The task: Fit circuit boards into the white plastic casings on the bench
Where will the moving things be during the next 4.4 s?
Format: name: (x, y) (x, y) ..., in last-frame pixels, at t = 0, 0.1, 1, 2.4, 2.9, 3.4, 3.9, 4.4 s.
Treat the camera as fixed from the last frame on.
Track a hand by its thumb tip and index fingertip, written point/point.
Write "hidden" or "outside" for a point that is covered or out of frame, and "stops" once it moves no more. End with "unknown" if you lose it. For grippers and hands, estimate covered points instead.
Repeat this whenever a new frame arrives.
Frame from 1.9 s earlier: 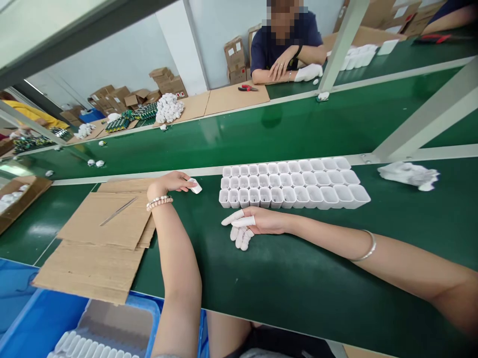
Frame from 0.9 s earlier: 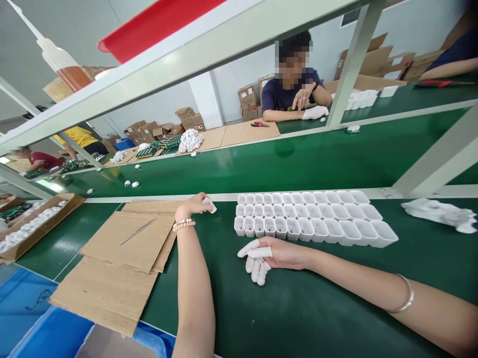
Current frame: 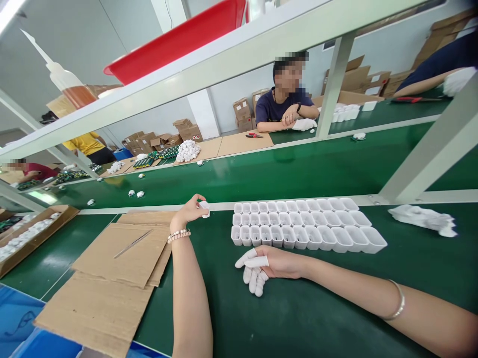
white plastic casing: (204, 209) (204, 208) (203, 207) (184, 191) (159, 188) (121, 198) (119, 198) hidden
left hand: (207, 213)/(206, 202) (206, 212)/(205, 201) (206, 210)/(205, 197) (196, 192)/(183, 191) (172, 188)/(161, 183) (142, 193)/(131, 193) (144, 196)/(133, 192) unknown
right hand: (246, 264)/(237, 269) (246, 264)/(237, 269) (246, 265)/(237, 269) (246, 265)/(237, 269) (247, 266)/(237, 271) (246, 265)/(237, 270) (254, 280)/(255, 287) (243, 277)/(247, 286)

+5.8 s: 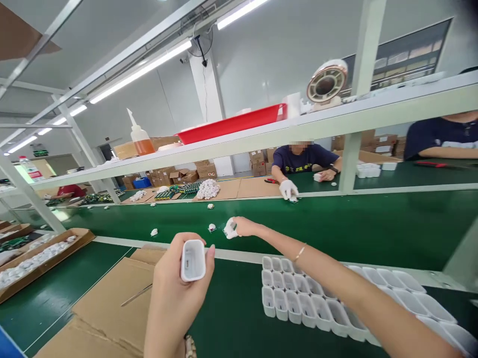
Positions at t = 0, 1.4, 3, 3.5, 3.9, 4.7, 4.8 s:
white plastic casing: (193, 261) (369, 306) (382, 319) (335, 296) (332, 244) (361, 252) (361, 252)
white plastic casing: (268, 301) (268, 301) (268, 301) (268, 301) (269, 306) (270, 306) (277, 311)
small circuit board with white pad: (229, 231) outside (432, 333) (342, 297) (332, 244) (360, 250) (360, 250)
small circuit board with white pad: (211, 228) (211, 228) (211, 228) (211, 228) (211, 228) (295, 250) (309, 279)
left hand: (216, 248)/(204, 252) (331, 284)/(341, 284) (328, 308)/(335, 295) (288, 321)/(278, 280) (268, 321)/(271, 317) (274, 317)/(267, 292) (279, 324)/(274, 298)
right hand: (228, 235)/(227, 231) (407, 347)/(401, 297) outside/(366, 347) (330, 306)/(326, 294) (323, 242)/(325, 237) (296, 262)/(291, 245) (309, 292)/(299, 265)

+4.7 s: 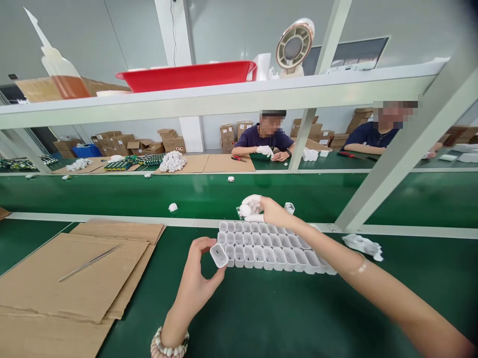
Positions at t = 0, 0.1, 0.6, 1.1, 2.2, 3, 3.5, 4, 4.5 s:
white plastic casing: (219, 256) (224, 258) (230, 262) (230, 262) (232, 260) (247, 235) (286, 225) (333, 214) (333, 214)
white plastic casing: (221, 238) (221, 238) (221, 238) (221, 238) (221, 238) (221, 238) (221, 242) (215, 247) (219, 272)
small circuit board with white pad: (244, 211) (250, 230) (249, 258) (247, 258) (241, 256) (253, 234) (267, 222) (282, 208) (282, 208)
small circuit board with white pad: (173, 207) (173, 207) (173, 207) (173, 207) (173, 207) (173, 207) (173, 207) (238, 208) (241, 264)
left hand: (220, 263)/(217, 245) (224, 267)/(222, 249) (231, 273)/(233, 251) (232, 273)/(232, 251) (232, 275)/(226, 256) (230, 262)/(224, 244) (218, 252)/(221, 249) (219, 251)/(213, 236) (224, 269)/(223, 254)
right hand: (245, 222)/(243, 209) (250, 241)/(246, 223) (250, 274)/(239, 250) (250, 272)/(238, 250) (244, 284)/(232, 254) (253, 237)/(246, 219) (249, 211)/(248, 203) (239, 215)/(237, 206) (243, 282)/(233, 256)

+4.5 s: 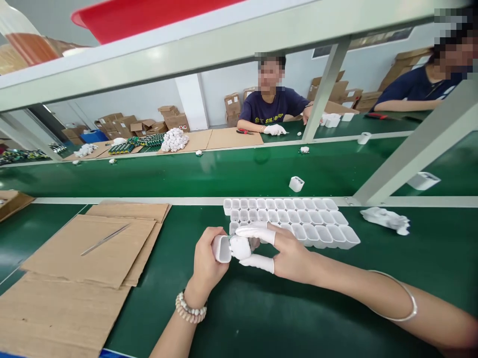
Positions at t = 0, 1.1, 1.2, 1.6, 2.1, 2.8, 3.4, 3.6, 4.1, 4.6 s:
white plastic casing: (222, 249) (225, 250) (224, 249) (228, 253) (238, 243) (272, 185) (301, 181) stops
small circuit board with white pad: (239, 247) (237, 246) (236, 246) (234, 251) (242, 243) (272, 184) (303, 179) stops
left hand: (227, 246)/(225, 232) (233, 246)/(224, 225) (233, 246)/(222, 225) (233, 242)/(219, 221) (241, 248)/(224, 219) (210, 227)/(202, 208) (211, 224)/(205, 213) (213, 218)/(208, 213) (223, 209)/(218, 208) (220, 210)/(218, 208)
right hand: (245, 260)/(235, 235) (246, 261)/(239, 227) (245, 259)/(239, 232) (239, 276)/(250, 272) (241, 256)/(232, 232) (274, 182)/(274, 176) (239, 318)/(231, 316) (249, 314)/(238, 314) (250, 250)/(242, 268) (255, 271)/(243, 267)

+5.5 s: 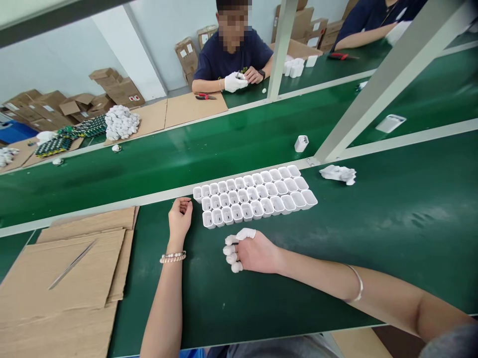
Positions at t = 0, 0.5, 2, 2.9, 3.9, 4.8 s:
right hand: (238, 239)/(233, 242) (243, 238)/(239, 238) (240, 253)/(234, 244) (244, 259)/(235, 249) stops

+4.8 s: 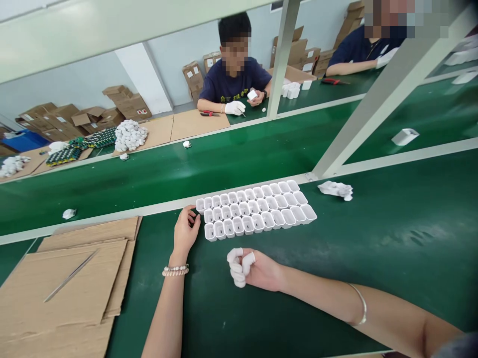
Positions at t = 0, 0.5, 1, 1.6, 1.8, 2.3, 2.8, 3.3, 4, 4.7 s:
white plastic casing: (199, 205) (196, 209) (185, 213) (181, 218) stops
left hand: (198, 216)/(195, 207) (200, 216)/(198, 214) (194, 212)/(182, 206) (189, 214)/(183, 214) (189, 214)/(185, 214) stops
right hand: (247, 276)/(238, 263) (246, 274)/(235, 263) (245, 274)/(235, 264) (245, 275)/(235, 264) (243, 274)/(234, 264) (239, 271)/(231, 264) stops

